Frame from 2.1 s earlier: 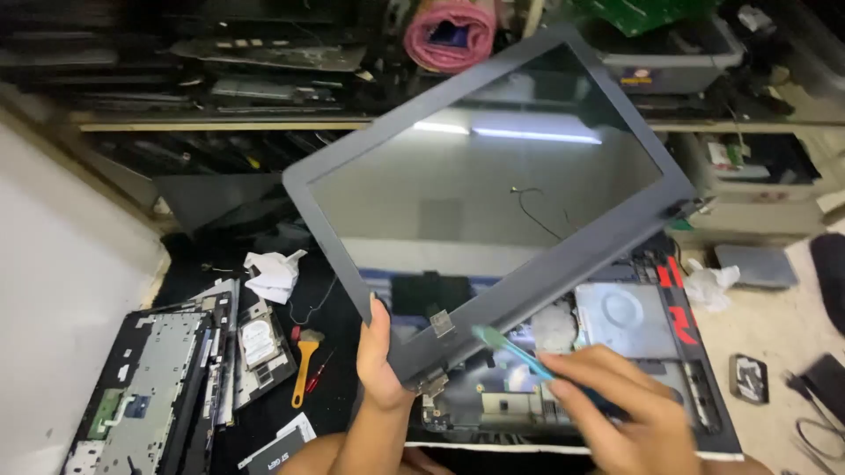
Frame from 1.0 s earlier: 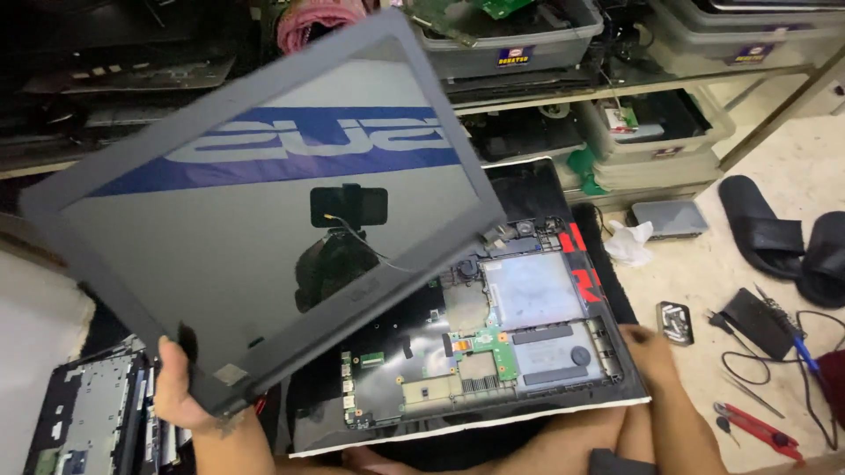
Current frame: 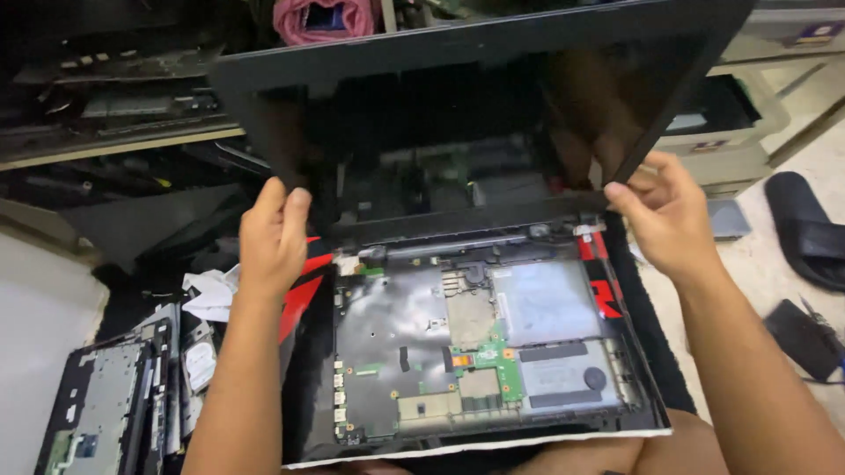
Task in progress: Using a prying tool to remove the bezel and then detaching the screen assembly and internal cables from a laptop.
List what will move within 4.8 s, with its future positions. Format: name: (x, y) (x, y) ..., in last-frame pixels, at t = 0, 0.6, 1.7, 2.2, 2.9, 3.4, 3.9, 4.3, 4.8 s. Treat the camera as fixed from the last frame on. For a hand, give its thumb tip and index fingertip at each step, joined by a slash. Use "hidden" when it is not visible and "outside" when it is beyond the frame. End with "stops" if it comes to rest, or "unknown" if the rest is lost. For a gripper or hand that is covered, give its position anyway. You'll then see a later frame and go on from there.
laptop screen assembly: (465, 125) (460, 137) (462, 142) (451, 140) (446, 136) (440, 131) (446, 135) (444, 143) (444, 146)
left hand: (299, 193)/(282, 222) (316, 191)/(313, 211) (313, 190)/(329, 197) (305, 194)/(322, 205) (303, 192)/(322, 188) (298, 193)/(315, 185) (302, 196)/(317, 186) (304, 201)/(318, 188) (303, 199)/(325, 203)
right hand: (611, 189)/(623, 159) (584, 189)/(594, 166) (587, 187)/(595, 158) (580, 187)/(588, 158) (534, 233)/(531, 235) (539, 237)/(536, 241) (556, 248)/(555, 248) (596, 200)/(610, 164) (581, 192)/(577, 176)

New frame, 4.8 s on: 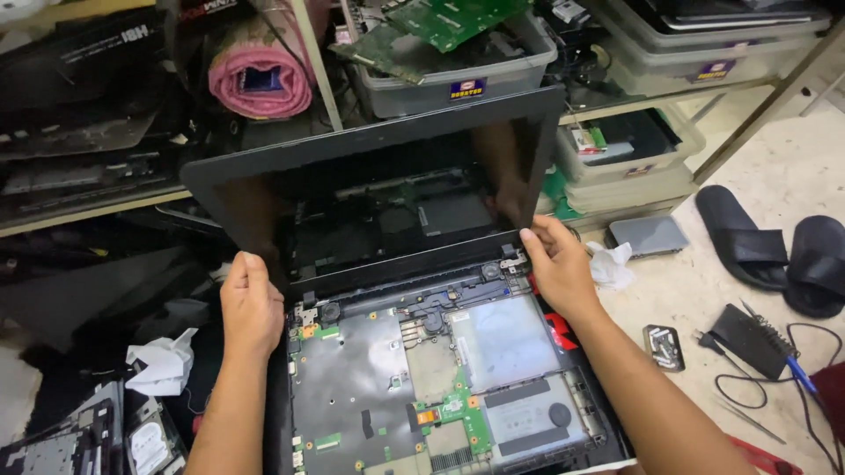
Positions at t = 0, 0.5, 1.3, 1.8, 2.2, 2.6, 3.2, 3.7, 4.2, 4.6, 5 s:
laptop screen assembly: (389, 195) (384, 193) (403, 201) (400, 199) (391, 205) (391, 199) (385, 160) (391, 180) (464, 311) (575, 185) (524, 56)
left hand: (249, 260)/(274, 261) (255, 266)/(261, 249) (260, 259)/(274, 261) (260, 261)/(274, 264) (264, 266)/(273, 273) (256, 270)/(267, 258) (240, 231)/(259, 222) (229, 236)/(249, 226) (282, 310)/(317, 309) (237, 326)/(261, 291) (124, 383)/(129, 360)
right hand: (525, 230)/(519, 214) (530, 234)/(523, 219) (526, 236)/(525, 219) (521, 239)/(521, 220) (522, 240)/(524, 224) (520, 239)/(520, 222) (516, 206)/(515, 191) (548, 229)/(542, 212) (638, 358)/(593, 329) (693, 309)/(667, 252) (521, 146)/(556, 150)

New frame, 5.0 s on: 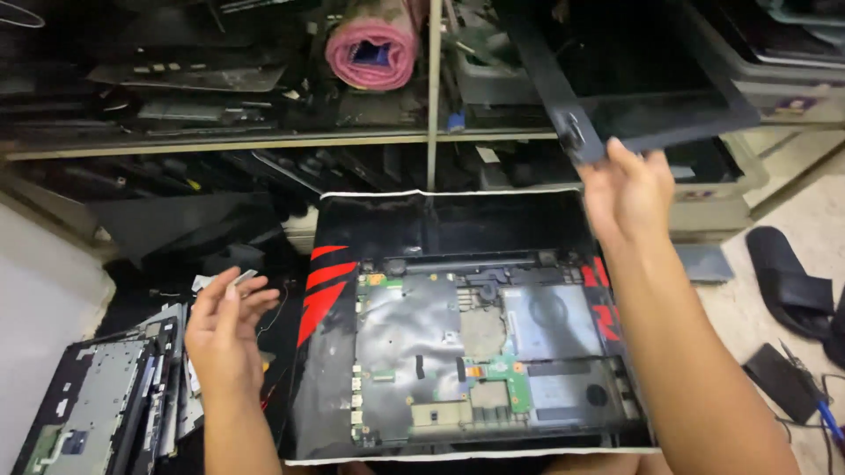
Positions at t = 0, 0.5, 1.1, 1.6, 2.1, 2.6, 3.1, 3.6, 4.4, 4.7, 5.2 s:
laptop screen assembly: (627, 66) (566, 26) (571, 42) (571, 42) (571, 42) (571, 42) (571, 42) (571, 42) (606, 51) (649, 133) (534, 209)
right hand: (607, 146)/(638, 155) (547, 74)/(550, 69) (548, 107)/(545, 119) (682, 311)/(668, 305) (656, 337)/(636, 335) (639, 343)/(628, 346) (696, 293)/(688, 300) (544, 61)/(534, 81) (628, 113)/(612, 110) (719, 246)/(708, 233) (668, 278)/(659, 264)

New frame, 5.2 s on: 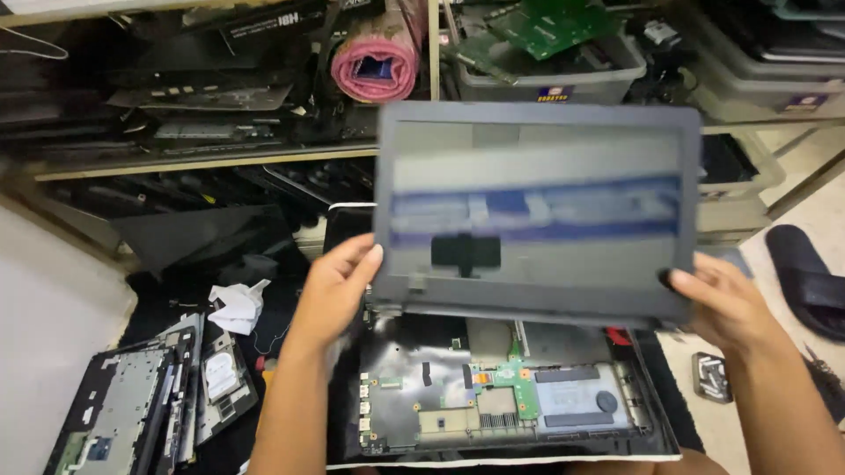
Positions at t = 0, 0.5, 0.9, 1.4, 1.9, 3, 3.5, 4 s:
laptop screen assembly: (535, 211) (485, 176) (493, 180) (479, 184) (472, 185) (465, 183) (461, 187) (469, 186)
left hand: (370, 250)/(382, 237) (356, 238)/(356, 219) (365, 239)/(362, 220) (365, 241)/(360, 224) (365, 241)/(359, 227) (345, 210)/(357, 205) (338, 219)/(349, 216) (346, 216)/(359, 214)
right hand: (674, 277)/(665, 263) (588, 217)/(587, 198) (592, 214)/(592, 197) (588, 224)/(598, 205) (583, 222)/(588, 206) (561, 289)/(554, 284) (579, 284)/(573, 274) (574, 288)/(574, 270)

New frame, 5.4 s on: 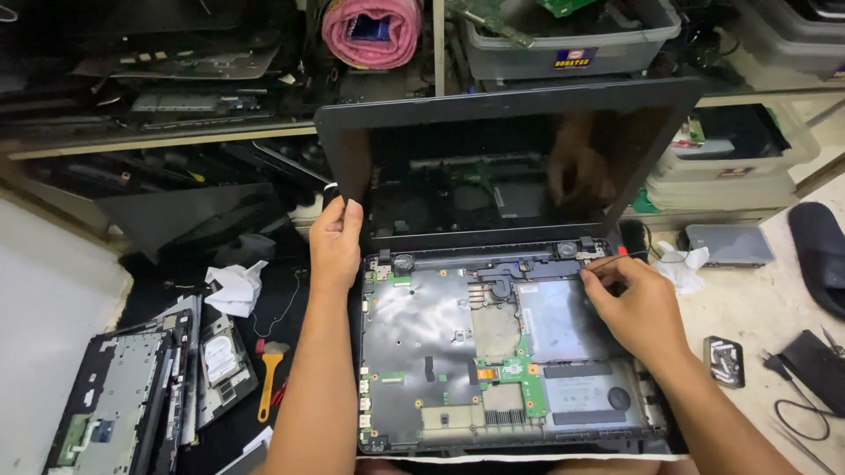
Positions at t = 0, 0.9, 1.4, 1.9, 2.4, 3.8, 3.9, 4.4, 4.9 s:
laptop screen assembly: (495, 169) (480, 166) (480, 169) (473, 168) (464, 173) (472, 173) (473, 174) stops
left hand: (349, 208)/(357, 198) (348, 206)/(361, 225) (346, 204)/(357, 228) (338, 211)/(349, 221) (325, 217)/(340, 218) (325, 214)/(344, 204) (325, 217)/(344, 210) (328, 216)/(347, 213) (330, 214)/(351, 215)
right hand: (582, 277)/(589, 279) (590, 279)/(600, 275) (582, 283)/(581, 272) (590, 285)/(589, 282) (586, 289)/(582, 283) (571, 291)/(568, 287) stops

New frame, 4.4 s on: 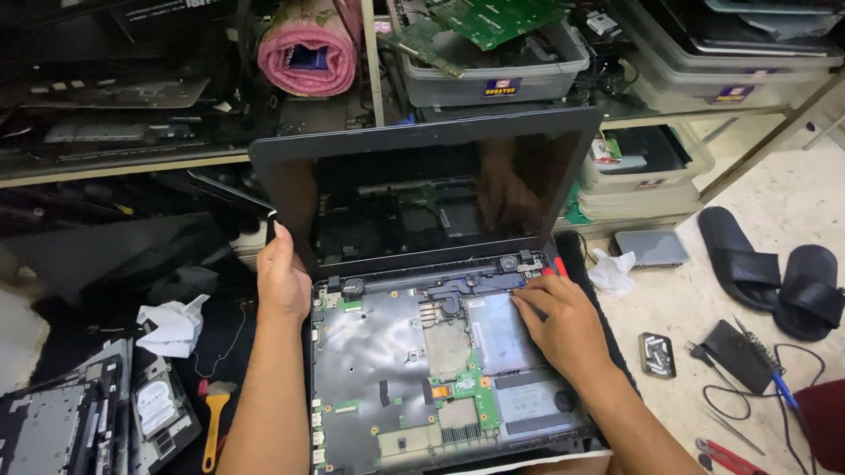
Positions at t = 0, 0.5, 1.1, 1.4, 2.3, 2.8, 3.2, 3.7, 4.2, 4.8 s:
right hand: (519, 300)/(516, 296) (519, 301)/(516, 296) (519, 300)/(517, 296) (519, 302)/(517, 298) (516, 304)/(506, 299) (523, 311)/(498, 297) (520, 311)/(496, 305) (519, 309)/(497, 305) (505, 299)/(500, 296) (508, 298)/(505, 293)

